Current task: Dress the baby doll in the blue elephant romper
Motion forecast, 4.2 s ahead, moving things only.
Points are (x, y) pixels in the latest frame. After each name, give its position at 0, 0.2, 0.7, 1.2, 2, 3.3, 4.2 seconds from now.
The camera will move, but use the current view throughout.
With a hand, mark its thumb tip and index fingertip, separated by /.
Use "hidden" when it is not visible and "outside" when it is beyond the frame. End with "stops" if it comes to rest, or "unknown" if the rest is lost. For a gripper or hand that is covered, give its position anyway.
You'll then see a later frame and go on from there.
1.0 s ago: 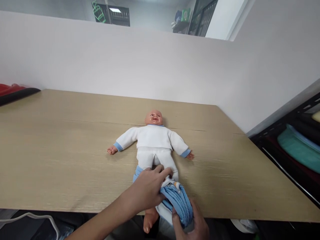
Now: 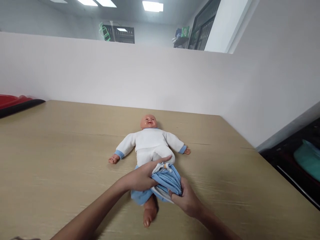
left hand: (163, 182)/(172, 159) (164, 179)/(171, 156) (163, 175)/(169, 156) (164, 174)/(166, 152) (167, 173)/(163, 148) (170, 184)/(167, 170) (169, 183)/(170, 164)
right hand: (168, 194)/(167, 180) (168, 190)/(167, 179) (164, 199)/(165, 196) (163, 204)/(164, 200) (173, 194)/(173, 188) (170, 186)/(171, 172) (180, 168)/(176, 165)

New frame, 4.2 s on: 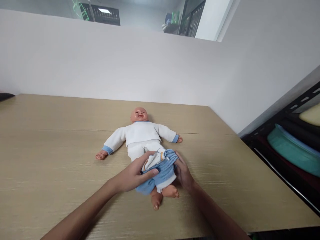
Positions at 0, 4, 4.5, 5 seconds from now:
blue elephant romper: (160, 171) (147, 161) (146, 157) (147, 160)
left hand: (159, 172)/(161, 154) (131, 150)/(137, 143) (134, 152)/(136, 145) (124, 143)/(129, 145)
right hand: (170, 158)/(167, 155) (164, 145)/(160, 138) unknown

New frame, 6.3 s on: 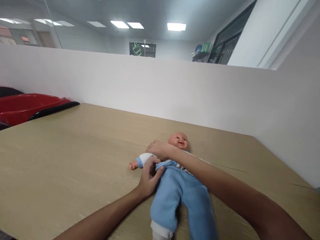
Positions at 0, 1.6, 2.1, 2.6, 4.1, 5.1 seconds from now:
blue elephant romper: (180, 195) (174, 189) (174, 190) (174, 191) (174, 194) (170, 192)
left hand: (163, 165)/(161, 167) (155, 171)/(156, 164) (143, 162)/(138, 165) (141, 160)/(136, 162) (200, 167)/(197, 168) (191, 159)/(189, 159)
right hand: (153, 160)/(148, 156) (162, 145)/(162, 144) (168, 148)/(172, 152) (202, 186)/(199, 181) (200, 185)/(193, 176) (197, 158)/(195, 161)

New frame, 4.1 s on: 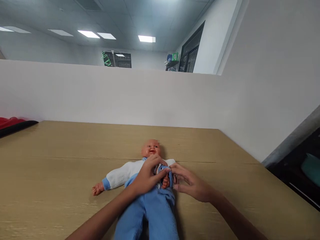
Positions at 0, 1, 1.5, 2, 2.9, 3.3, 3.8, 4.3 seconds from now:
blue elephant romper: (149, 205) (148, 202) (145, 202) (144, 203) (146, 202) (145, 200) (153, 197) (152, 198)
left hand: (169, 169)/(167, 171) (165, 162)/(163, 163) (161, 160)/(158, 159) (155, 159)/(155, 158) (148, 164)/(148, 160) (133, 177)/(132, 178) (137, 173)/(136, 176) (182, 180)/(182, 166)
right hand: (171, 188)/(165, 180) (170, 160)/(170, 163) (163, 159)/(162, 163) unknown

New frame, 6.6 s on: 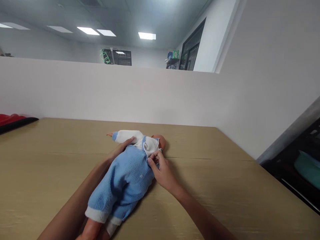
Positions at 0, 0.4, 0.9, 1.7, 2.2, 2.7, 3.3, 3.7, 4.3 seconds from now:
baby doll in white top: (134, 164) (135, 165) (135, 167) (137, 167) (137, 167) (136, 167) (135, 166) (137, 167) (139, 168)
left hand: (135, 136)/(140, 142) (137, 149)/(140, 146) (138, 158)/(141, 151) (140, 147)/(141, 147) (139, 145)/(138, 145) (136, 144)/(137, 144) (137, 144)/(137, 144) (139, 145)/(139, 143) (141, 146)/(140, 144)
right hand: (149, 159)/(151, 161) (146, 162)/(149, 157) (145, 167)/(147, 166) (147, 162)/(149, 168) (149, 161)/(151, 161) (152, 167)/(156, 159) (150, 171)/(149, 164) (146, 171)/(149, 175) (148, 167)/(150, 169)

